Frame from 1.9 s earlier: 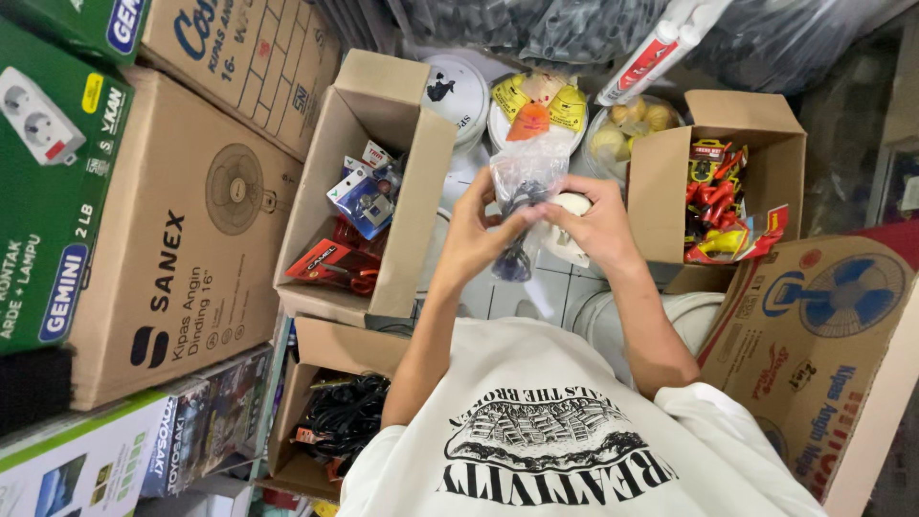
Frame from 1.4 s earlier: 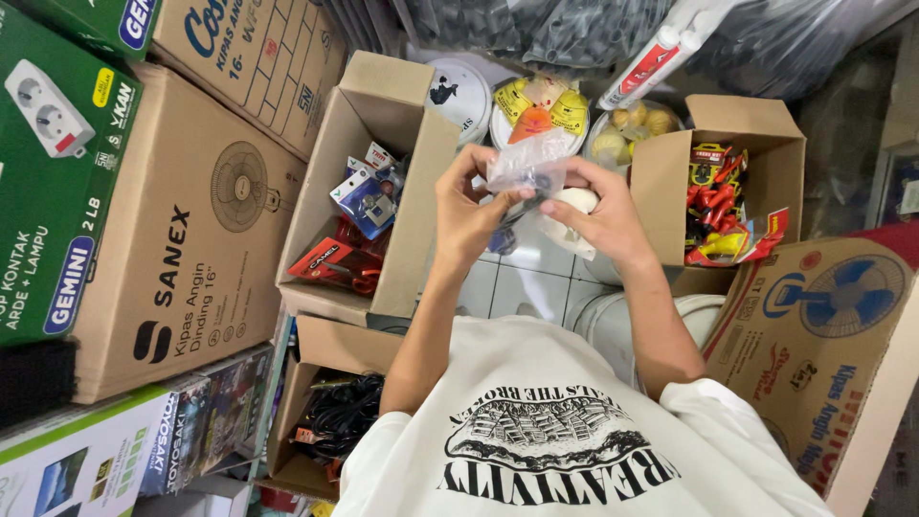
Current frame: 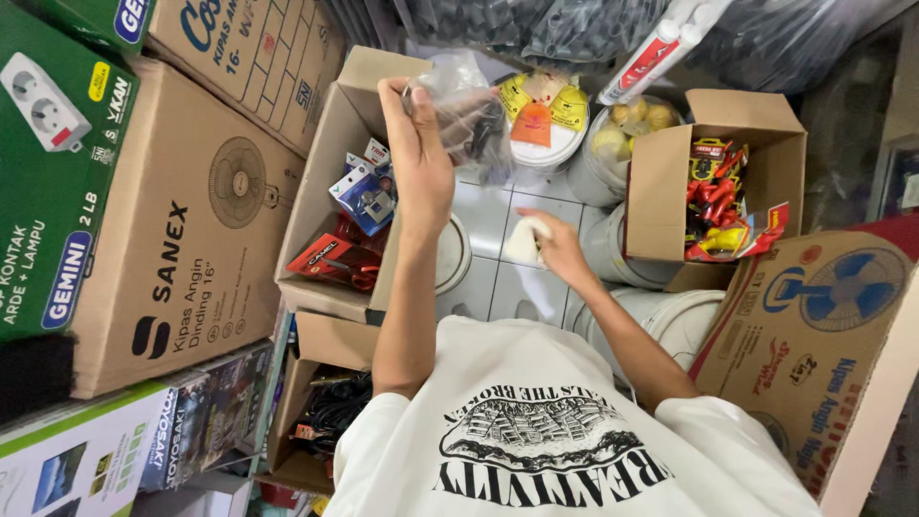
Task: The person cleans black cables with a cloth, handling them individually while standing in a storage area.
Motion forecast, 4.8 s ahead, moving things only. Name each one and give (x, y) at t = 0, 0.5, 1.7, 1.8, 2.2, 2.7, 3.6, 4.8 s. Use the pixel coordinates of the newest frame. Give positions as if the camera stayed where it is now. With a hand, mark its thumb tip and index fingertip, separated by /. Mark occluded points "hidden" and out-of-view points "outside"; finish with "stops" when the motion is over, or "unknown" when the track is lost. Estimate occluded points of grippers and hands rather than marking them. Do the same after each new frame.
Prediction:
cream cleaning cloth: (526, 241) (546, 157) (526, 220) (545, 198) (481, 184) (540, 199) (490, 238) (582, 168)
black cable in clear bag: (468, 122) (512, 129) (442, 164) (445, 167) (455, 150) (453, 174) (488, 176) (472, 191)
left hand: (419, 95)/(426, 97) (471, 103)/(481, 109) (402, 98)/(400, 92) (409, 103)/(411, 100) (441, 111)/(461, 121) (424, 103)/(431, 101) (471, 114)/(502, 108) (479, 125)/(496, 118)
right hand: (540, 236)/(519, 211) (528, 203)/(505, 184) (544, 232)/(526, 200) (557, 193)/(554, 167) (492, 226)/(460, 214) (561, 183)/(549, 170) (526, 248)/(513, 223) (585, 180)/(597, 142)

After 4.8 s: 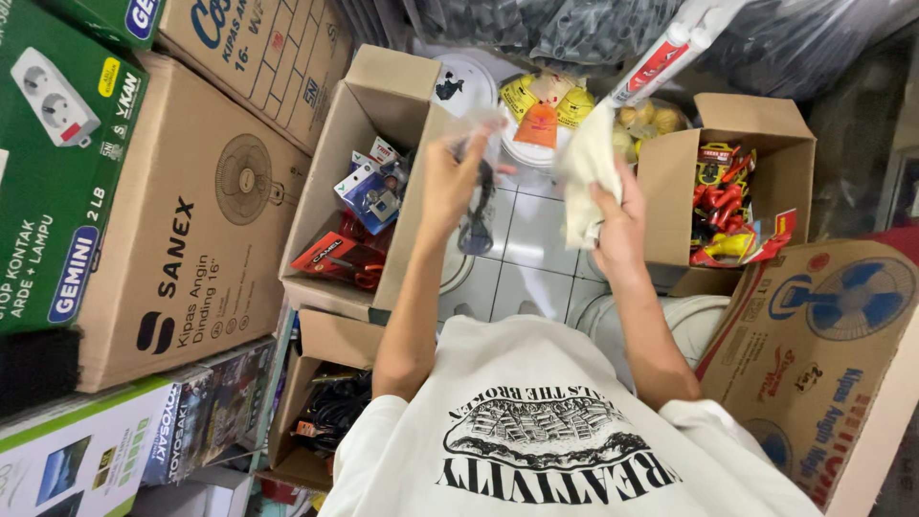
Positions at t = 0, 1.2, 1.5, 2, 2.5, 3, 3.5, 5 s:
cream cleaning cloth: (589, 172) (551, 230) (577, 223) (516, 208) (523, 139) (524, 37) outside outside
black cable in clear bag: (478, 194) (465, 239) (464, 221) (472, 192) (480, 113) (481, 28) outside outside
left hand: (487, 129)/(503, 122) (495, 171)/(501, 192) (465, 157)/(487, 189) (469, 159)/(474, 165) (488, 114)/(486, 104) outside/(480, 5) outside outside
right hand: (592, 185)/(604, 147) (579, 236)/(542, 212) (587, 209)/(556, 181) (504, 165)/(511, 175) (514, 87)/(515, 99) (501, 12)/(503, 1) outside outside

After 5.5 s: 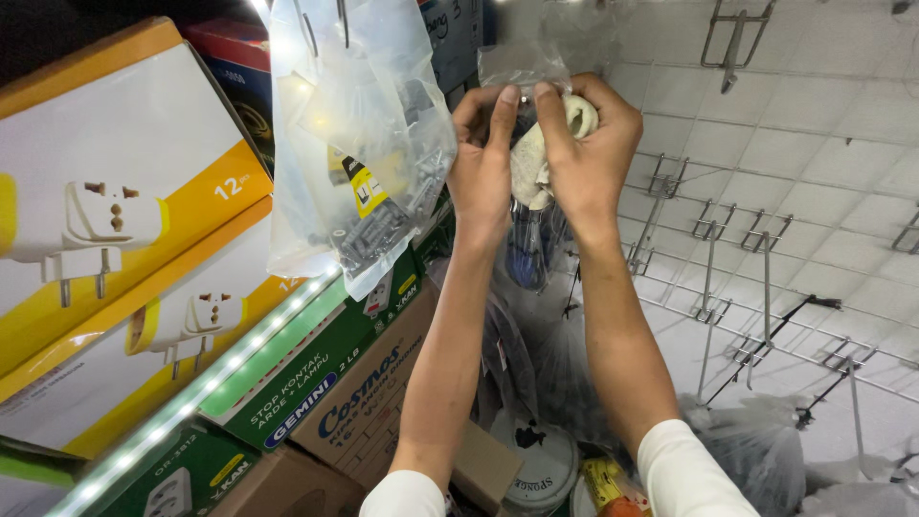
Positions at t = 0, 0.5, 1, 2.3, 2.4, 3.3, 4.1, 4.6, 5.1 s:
cream cleaning cloth: (540, 155) (590, 118) (569, 194) outside outside outside (475, 499) (477, 500) (485, 514)
black cable in clear bag: (528, 172) (543, 166) (549, 147) hidden hidden hidden hidden hidden hidden
black cable in clear bag: hidden hidden hidden hidden hidden hidden (493, 476) (492, 474) (462, 467)
left hand: (509, 96)/(515, 99) (541, 94)/(537, 90) (545, 161)/(514, 125) outside outside outside/(428, 508) (495, 514)/(486, 488) (492, 507)/(477, 481) (448, 515)/(444, 486)
right hand: (544, 86)/(545, 105) (568, 84)/(574, 91) (560, 165)/(572, 152) outside outside (454, 502)/(457, 493) (481, 475)/(483, 473) (483, 473)/(485, 471) (495, 487)/(496, 485)

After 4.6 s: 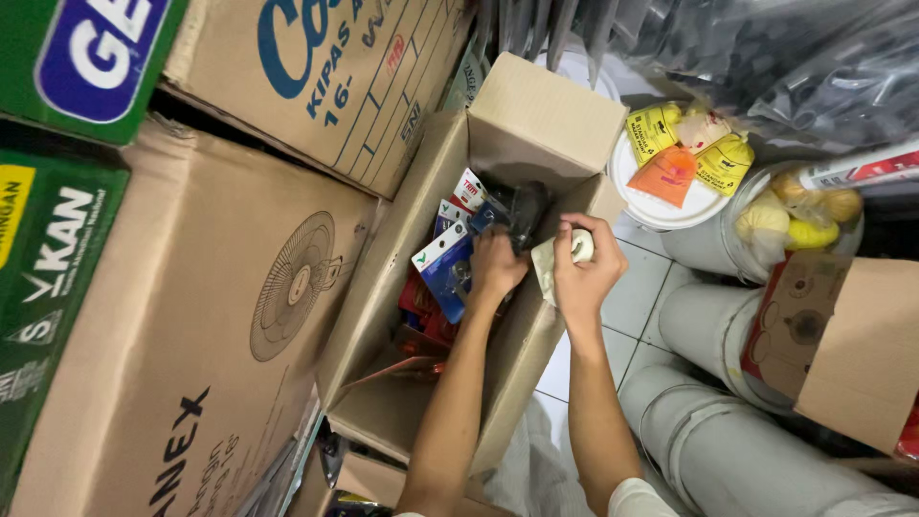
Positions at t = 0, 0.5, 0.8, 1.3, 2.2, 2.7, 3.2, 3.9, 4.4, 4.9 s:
cream cleaning cloth: (557, 260) (597, 283) (715, 351) (837, 430) (915, 425) (876, 445) outside outside outside outside
black cable in clear bag: (523, 218) (536, 219) (589, 311) (768, 447) (819, 397) (835, 410) outside outside outside (874, 500)
left hand: (529, 256)/(503, 229) (523, 287)/(510, 248) (571, 367)/(586, 319) (766, 503)/(771, 460) (787, 464)/(762, 405) (877, 475)/(862, 427) outside outside outside outside
right hand: (566, 222)/(568, 219) (620, 245)/(616, 241) (728, 361)/(739, 313) (883, 421)/(845, 381) outside (891, 435)/(874, 400) outside outside outside outside

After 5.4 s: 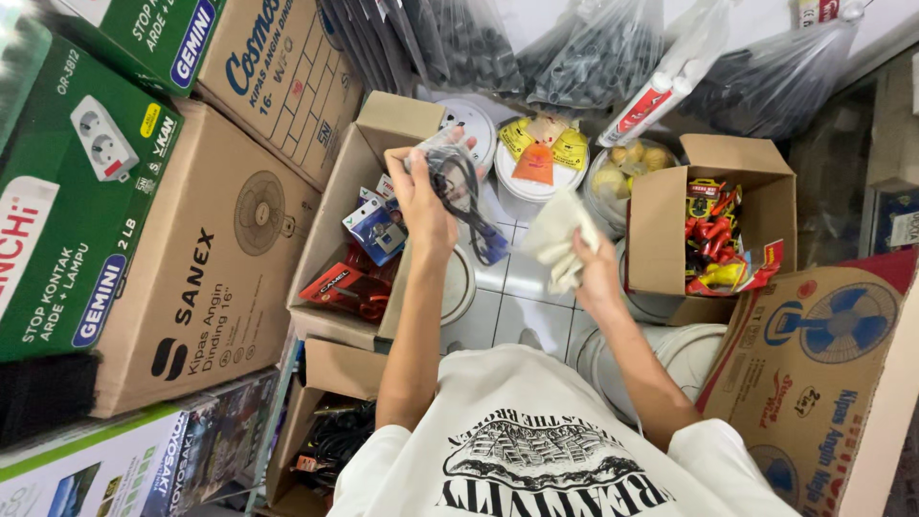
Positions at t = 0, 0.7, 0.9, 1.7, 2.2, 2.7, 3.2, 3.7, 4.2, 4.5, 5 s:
cream cleaning cloth: (557, 238) (518, 265) (556, 255) (554, 274) (495, 242) (551, 242) (514, 250) (551, 226) (493, 216) (559, 253) (494, 212)
black cable in clear bag: (462, 198) (458, 194) (463, 207) (439, 196) (469, 205) (461, 211) (488, 225) (492, 211) (466, 182) (450, 197) (469, 190)
left hand: (416, 150)/(424, 153) (410, 163)/(414, 165) (416, 167)/(423, 170) (378, 162)/(387, 163) (453, 179)/(461, 175) (409, 163)/(415, 175) (433, 150)/(457, 141) (461, 166)/(476, 146) (440, 160)/(471, 154) (378, 145)/(416, 135) (437, 152)/(470, 133)
right hand: (574, 232)/(568, 221) (548, 296)/(517, 263) (570, 250)/(557, 236) (562, 265)/(552, 247) (518, 275)/(492, 248) (566, 243)/(557, 235) (547, 246)/(521, 238) (560, 220)/(546, 216) (531, 252)/(482, 220) (572, 257)/(560, 234) (527, 252)/(490, 212)

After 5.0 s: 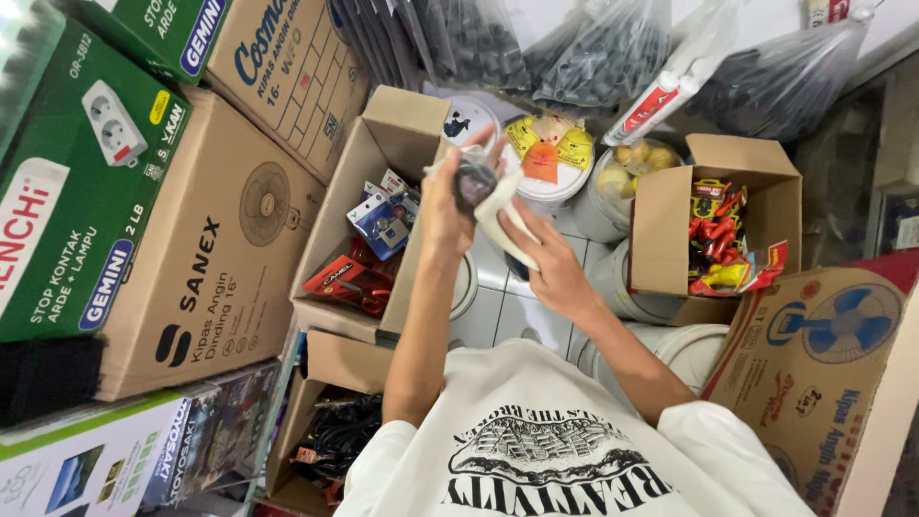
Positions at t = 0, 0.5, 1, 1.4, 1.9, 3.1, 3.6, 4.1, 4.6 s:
cream cleaning cloth: (503, 213) (589, 227) (522, 256) (515, 217) (573, 195) (581, 241) (594, 189) (583, 116) (548, 5)
black cable in clear bag: (480, 190) (488, 237) (498, 246) (501, 294) (501, 267) (526, 240) (539, 216) (527, 129) outside
left hand: (450, 150)/(483, 133) (457, 163)/(496, 151) (472, 181)/(506, 158) (486, 202)/(503, 219) (485, 204)/(530, 244) (523, 190)/(523, 208) (546, 180)/(543, 192) (525, 86)/(528, 96) outside
right hand: (534, 255)/(499, 213) (601, 227)/(601, 204) (551, 276)/(531, 250) (544, 252)/(513, 230) (583, 197)/(558, 166) (553, 229)/(553, 224) (572, 184)/(575, 189) (553, 107)/(558, 92) outside

